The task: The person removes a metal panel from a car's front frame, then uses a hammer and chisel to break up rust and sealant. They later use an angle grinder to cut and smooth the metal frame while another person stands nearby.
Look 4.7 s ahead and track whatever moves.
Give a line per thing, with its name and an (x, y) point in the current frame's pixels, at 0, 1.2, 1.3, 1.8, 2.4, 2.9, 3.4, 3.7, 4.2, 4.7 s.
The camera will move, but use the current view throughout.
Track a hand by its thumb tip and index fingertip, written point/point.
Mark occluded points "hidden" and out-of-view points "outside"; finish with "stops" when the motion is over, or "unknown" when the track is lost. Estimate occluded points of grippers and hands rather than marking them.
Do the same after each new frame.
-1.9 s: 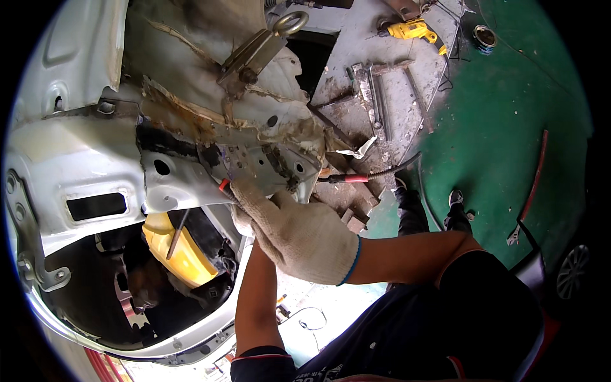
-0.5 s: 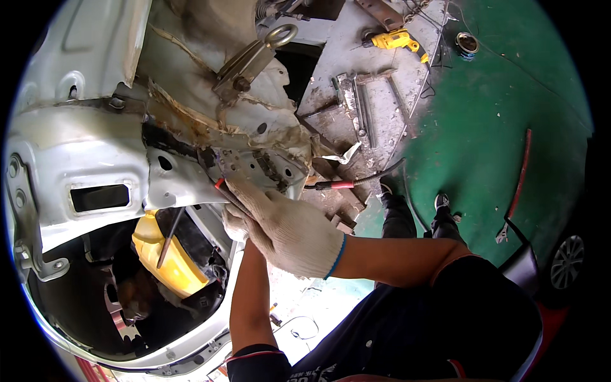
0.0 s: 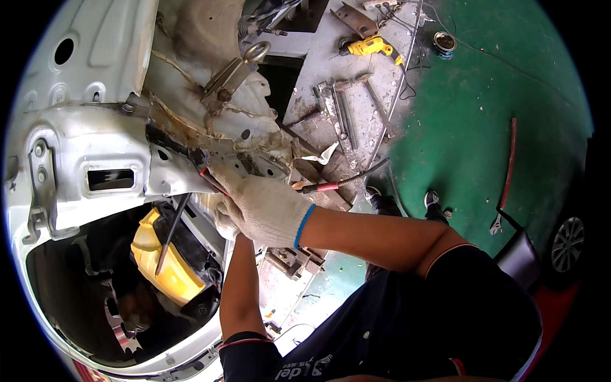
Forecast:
red and black handled scraper: (205, 174) (212, 177) (207, 177) (212, 180) (208, 173) (215, 179) (204, 156) (215, 184) (213, 184) (213, 179)
right hand: (229, 205)/(224, 171) (235, 212)/(226, 174) (232, 208)/(225, 169) (236, 218)/(229, 171) (232, 213)/(223, 184) (237, 214)/(229, 170) (230, 201)/(212, 169) (241, 215)/(232, 176) (237, 219)/(226, 180) (243, 214)/(229, 175)

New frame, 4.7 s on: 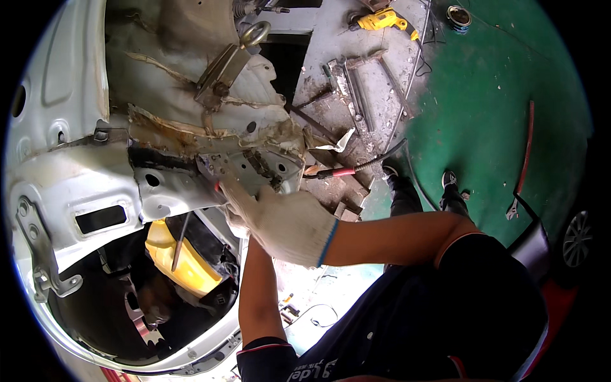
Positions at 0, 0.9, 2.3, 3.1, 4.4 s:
red and black handled scraper: (218, 187) (217, 178) (221, 162) (218, 177) (264, 156)
right hand: (254, 222)/(235, 181) (255, 211)/(235, 173) (267, 176)/(233, 152) (261, 205)/(236, 167) (279, 178)/(271, 166)

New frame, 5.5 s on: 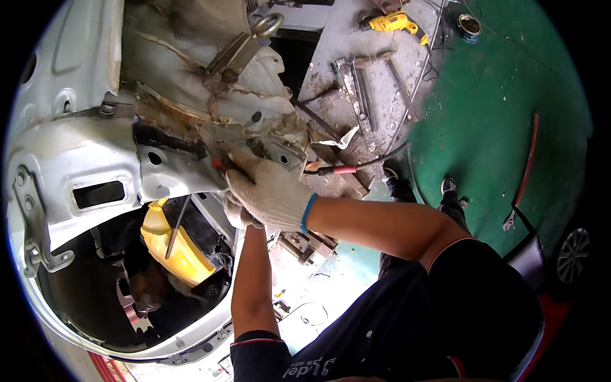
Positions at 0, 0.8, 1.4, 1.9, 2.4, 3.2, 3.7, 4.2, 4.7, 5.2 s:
red and black handled scraper: (218, 164) (211, 165) (287, 151) (266, 140) (263, 143) (271, 149) (285, 141) (281, 134) (399, 126) (472, 100)
left hand: (244, 180)/(237, 186) (242, 182)/(236, 187) (226, 192)/(229, 191) (226, 194)/(226, 193) (229, 194)/(232, 195) (226, 194)/(227, 193) (228, 194)/(231, 193) (241, 187)/(227, 184) (240, 202)/(235, 204) (421, 221)/(405, 227)
right hand: (233, 181)/(224, 161) (225, 172)/(215, 170) (301, 167)/(291, 145) (288, 157)/(267, 141) (289, 170)/(269, 147) (297, 171)/(279, 148) (297, 155)/(280, 138) (306, 161)/(281, 145) (406, 138)/(405, 134) (474, 108)/(485, 117)

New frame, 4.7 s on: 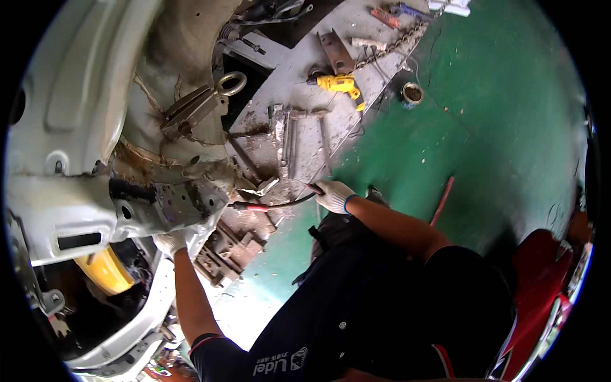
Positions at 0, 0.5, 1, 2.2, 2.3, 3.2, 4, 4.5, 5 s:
red and black handled scraper: (313, 188) (387, 169) (357, 135) (333, 106) stops
left hand: (162, 223)/(157, 223) (322, 260)/(307, 263) (214, 293)/(213, 294) (181, 233)/(169, 233) (181, 233)/(170, 232) (171, 240)/(153, 240) (283, 254)/(274, 253) (329, 269)/(329, 269) unknown
right hand: (318, 194)/(317, 189) (387, 173)/(396, 181) (353, 139)/(357, 147) (343, 116)/(345, 104) (343, 116)/(343, 102) (373, 173)/(375, 162) (430, 204)/(429, 201) (440, 197)/(441, 197) (454, 161)/(451, 160)

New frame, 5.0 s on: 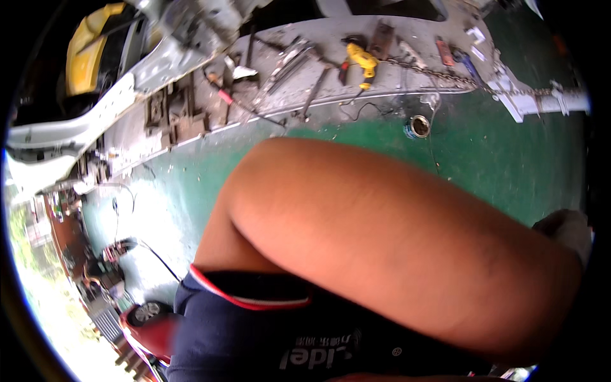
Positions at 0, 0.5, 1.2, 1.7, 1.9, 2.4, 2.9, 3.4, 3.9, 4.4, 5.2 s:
long rusty paint-flecked flat steel bar: (285, 61) (285, 61) (285, 61) (285, 61) (285, 61) (254, 83) (214, 98) (194, 95) (171, 112) (296, 67) outside
left hand: (519, 312)/(503, 279) (482, 183)/(464, 176) (253, 144)/(255, 150) (246, 124)/(251, 129) (248, 124)/(248, 131) (216, 121)/(219, 123) (178, 116)/(182, 122) (143, 102)/(148, 104) (107, 95)/(118, 96) (175, 115)/(191, 106) outside
right hand: (411, 193)/(410, 191) (418, 231)/(420, 234) (419, 238)/(420, 237) (404, 188)/(404, 188) (405, 209)/(405, 212) (402, 164)/(402, 168) (421, 205)/(423, 205) (408, 191)/(411, 191) (331, 133)/(334, 114) (350, 56)/(338, 30) unknown

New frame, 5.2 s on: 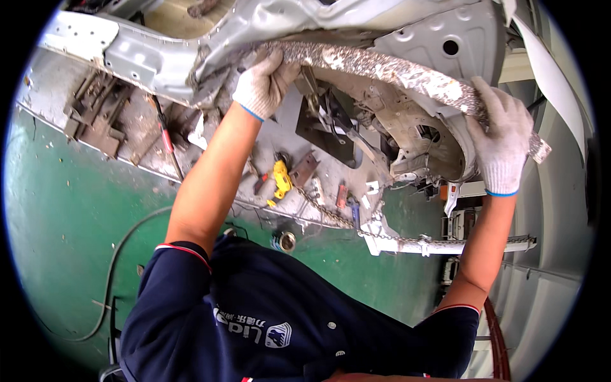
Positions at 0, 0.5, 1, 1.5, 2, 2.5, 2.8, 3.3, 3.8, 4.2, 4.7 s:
long rusty paint-flecked flat steel bar: (406, 74) (417, 69) (412, 68) (405, 71) (412, 80) (388, 76) (390, 81) (379, 86) (327, 170) (312, 257) (320, 306)
left hand: (276, 52)/(282, 45) (278, 44)/(289, 38) (273, 47)/(283, 39) (273, 47)/(280, 38) (276, 45)/(281, 38) (276, 47)/(278, 40) (276, 50)/(279, 39) (275, 52)/(281, 38) (245, 115)/(260, 106) (309, 242)/(312, 230) (303, 277)/(295, 271)
right hand: (476, 118)/(477, 79) (481, 122)/(481, 83) (460, 105)/(430, 63) (469, 107)/(431, 63) (480, 123)/(468, 71) (404, 83)/(382, 51) (403, 82)/(377, 52) (391, 85)/(369, 52) (348, 195)/(340, 164) (319, 267)/(323, 246) (309, 296)/(311, 283)

